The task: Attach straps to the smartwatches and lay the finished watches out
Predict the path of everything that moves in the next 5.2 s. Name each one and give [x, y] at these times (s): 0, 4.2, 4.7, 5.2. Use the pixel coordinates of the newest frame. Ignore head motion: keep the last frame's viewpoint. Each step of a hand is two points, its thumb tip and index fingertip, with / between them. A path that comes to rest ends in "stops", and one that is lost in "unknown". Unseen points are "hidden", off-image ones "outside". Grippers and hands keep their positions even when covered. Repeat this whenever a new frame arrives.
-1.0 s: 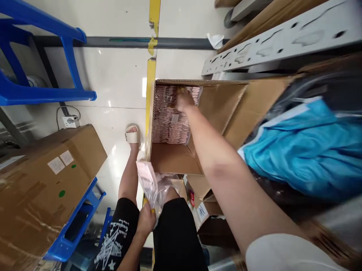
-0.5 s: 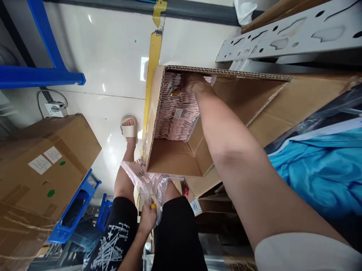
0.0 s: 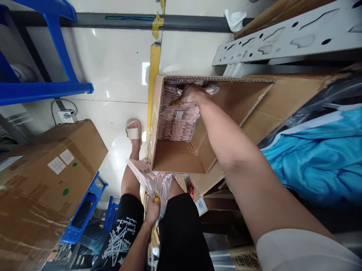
small clear bag of pink straps: [150, 181] outside outside outside
large clear bag of pink straps: [180, 114] hidden outside outside
left hand: [159, 198]/[161, 195] outside outside outside

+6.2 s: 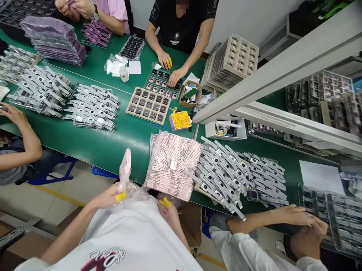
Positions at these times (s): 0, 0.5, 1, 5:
small clear bag of pink straps: [127, 181] [160, 187] [168, 158] [170, 159]
left hand: [131, 177]/[134, 174] [157, 193]/[156, 185] [139, 149]/[143, 150] unknown

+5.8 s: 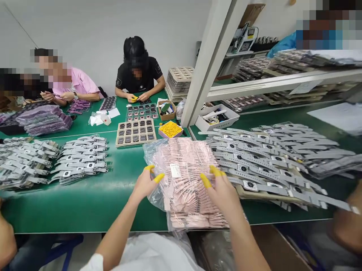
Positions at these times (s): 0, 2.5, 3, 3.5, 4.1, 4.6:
small clear bag of pink straps: [180, 175] hidden hidden [192, 161] [183, 165] [185, 164]
left hand: [160, 177]/[155, 170] [170, 192]/[164, 161] [171, 190]/[160, 159] [170, 190]/[156, 158] [154, 172]/[144, 152] [175, 162]/[175, 155]

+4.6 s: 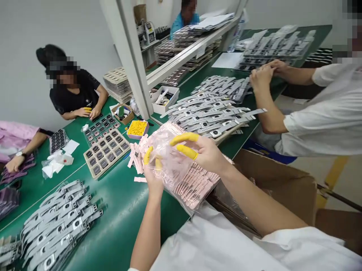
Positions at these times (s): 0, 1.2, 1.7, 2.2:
small clear bag of pink straps: [169, 154] [137, 140] [130, 129] [137, 165]
left hand: [161, 159]/[156, 152] [106, 135]/[114, 131] [135, 143]/[133, 136] [138, 147]/[148, 143]
right hand: [175, 149]/[172, 144] [173, 97]/[169, 100] [162, 43]/[167, 64] [147, 84]/[159, 97]

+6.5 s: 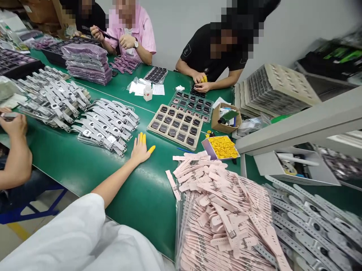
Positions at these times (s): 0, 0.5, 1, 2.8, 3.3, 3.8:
beige tray of black watch bodies: [176, 126] [176, 124] [177, 122] hidden [140, 192] [127, 179]
left hand: [153, 146]/[144, 134] [154, 132]/[147, 126] [154, 134]/[148, 126] [96, 127]/[97, 125] [116, 177]/[116, 168] [117, 163]/[114, 154]

